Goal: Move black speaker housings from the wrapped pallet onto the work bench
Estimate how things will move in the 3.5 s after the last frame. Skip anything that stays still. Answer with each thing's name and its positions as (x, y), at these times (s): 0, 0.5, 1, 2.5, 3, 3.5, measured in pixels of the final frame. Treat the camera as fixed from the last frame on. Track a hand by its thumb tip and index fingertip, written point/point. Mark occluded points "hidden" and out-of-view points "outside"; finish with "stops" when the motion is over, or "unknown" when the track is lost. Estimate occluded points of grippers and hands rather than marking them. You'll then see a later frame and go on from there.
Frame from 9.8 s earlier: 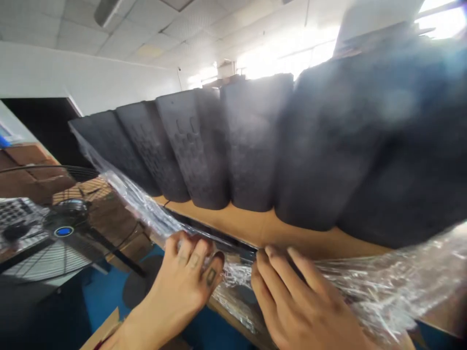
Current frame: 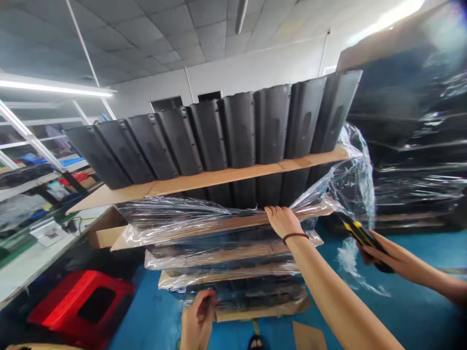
clear plastic stretch wrap: (233, 219) (181, 241) (51, 297) hidden hidden hidden
black speaker housing: hidden hidden hidden (2, 287) outside outside

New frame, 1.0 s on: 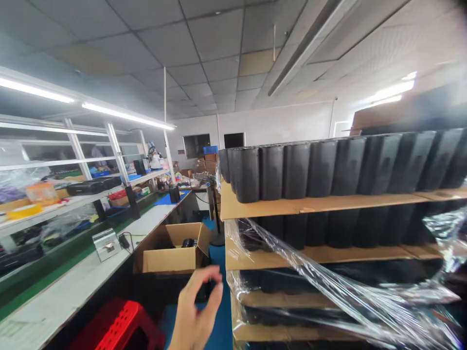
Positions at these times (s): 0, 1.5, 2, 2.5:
black speaker housing: hidden (85, 296) (63, 310) (56, 313)
left hand: (224, 280)/(221, 269) (65, 284)/(47, 295) (69, 300)/(37, 314) (74, 306)/(43, 313)

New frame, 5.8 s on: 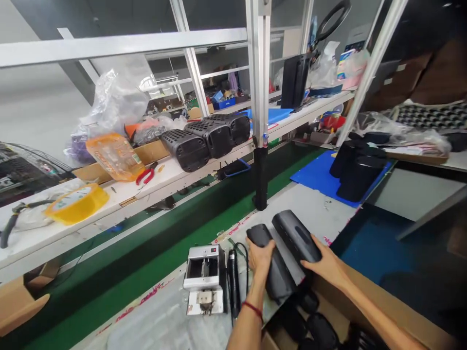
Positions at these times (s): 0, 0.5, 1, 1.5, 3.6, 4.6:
black speaker housing: (271, 262) (257, 255) hidden hidden (261, 250) (261, 250)
black speaker housing: (296, 239) (268, 230) hidden hidden (277, 236) (274, 238)
left hand: (268, 244)/(251, 240) (252, 231)/(234, 238) unknown
right hand: (299, 253)/(307, 230) (274, 246)/(277, 230) outside unknown

